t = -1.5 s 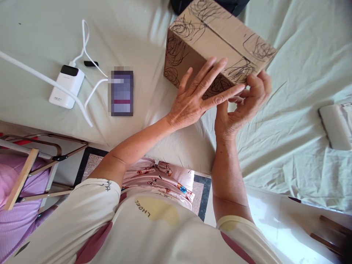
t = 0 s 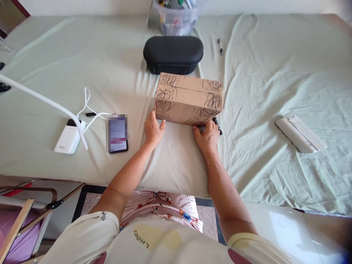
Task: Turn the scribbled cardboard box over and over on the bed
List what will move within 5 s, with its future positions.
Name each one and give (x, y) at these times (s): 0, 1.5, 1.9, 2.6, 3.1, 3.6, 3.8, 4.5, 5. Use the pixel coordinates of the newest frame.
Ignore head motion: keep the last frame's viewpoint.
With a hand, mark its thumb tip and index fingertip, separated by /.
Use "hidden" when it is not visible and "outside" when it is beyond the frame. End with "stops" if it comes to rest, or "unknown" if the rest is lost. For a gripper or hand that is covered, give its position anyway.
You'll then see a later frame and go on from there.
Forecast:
scribbled cardboard box: (188, 99) (188, 100) (188, 100) (189, 100) (189, 99) (189, 99) (187, 98) (178, 104) (179, 101)
left hand: (162, 121)/(155, 110) (163, 119)/(156, 108) (162, 119)/(155, 109) (162, 119)/(157, 109) (162, 119)/(157, 109) (162, 117)/(156, 108) (161, 111)/(153, 104) (167, 116)/(167, 106) (189, 132)/(180, 114)
right hand: (195, 128)/(201, 123) (196, 125)/(201, 119) (196, 124)/(201, 118) (195, 124)/(200, 119) (195, 124)/(200, 119) (196, 124)/(200, 119) (200, 121)/(210, 110) (187, 131)/(189, 125) (192, 129)/(187, 122)

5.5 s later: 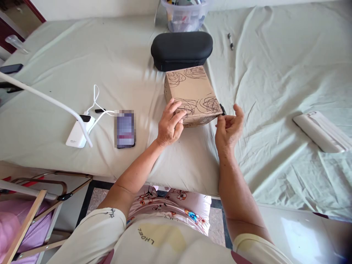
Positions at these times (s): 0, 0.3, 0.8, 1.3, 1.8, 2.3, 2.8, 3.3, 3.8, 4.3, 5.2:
left hand: (179, 119)/(185, 113) (171, 110)/(173, 103) (193, 125)/(183, 105) (186, 122)/(192, 112) (178, 119)/(188, 113) (170, 114)/(179, 112) (167, 113)/(174, 105) (188, 122)/(190, 106) (195, 130)/(194, 111) (192, 127)/(194, 112) (173, 115)/(183, 105)
right hand: (220, 116)/(228, 106) (204, 120)/(204, 122) (187, 132)/(186, 128) (190, 132)/(192, 122) (198, 124)/(203, 109) (220, 116)/(233, 104) (218, 115)/(218, 117) (200, 125)/(202, 127) (194, 130)/(193, 130) (192, 131)/(190, 118) (205, 119)/(211, 109)

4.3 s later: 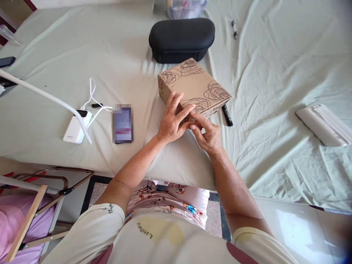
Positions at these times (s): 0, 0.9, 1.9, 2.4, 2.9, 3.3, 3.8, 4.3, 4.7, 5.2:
scribbled cardboard box: (193, 89) (194, 87) (200, 91) (201, 90) (203, 94) (202, 93) (201, 92) (202, 91) (210, 89) (206, 88)
left hand: (192, 122)/(193, 106) (172, 110)/(182, 99) (192, 122)/(187, 100) (188, 120)/(192, 104) (179, 115)/(186, 104) (181, 114)/(182, 101) (181, 113)/(166, 91) (174, 114)/(167, 90) (172, 107)/(164, 89) (172, 107)/(174, 89)
right hand: (191, 126)/(189, 112) (205, 114)/(212, 103) (183, 130)/(185, 130) (185, 130)/(184, 113) (215, 110)/(228, 96) (214, 111)/(235, 100) (211, 119)/(216, 118) (213, 115)/(220, 115) (234, 108)/(235, 112) (225, 111)/(243, 97)

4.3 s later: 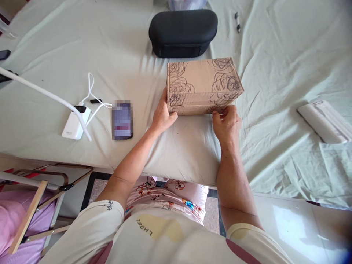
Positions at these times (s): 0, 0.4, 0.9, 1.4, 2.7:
scribbled cardboard box: (203, 87) (211, 83) (207, 83) (211, 83) (205, 82)
left hand: (174, 111)/(168, 85) (172, 103)/(165, 84) (172, 102)/(174, 84) (176, 109)/(186, 93) (177, 104)/(160, 84)
right hand: (214, 112)/(221, 111) (236, 104)/(236, 107) (226, 107)/(245, 92) (183, 121)/(191, 99) (209, 114)/(223, 97)

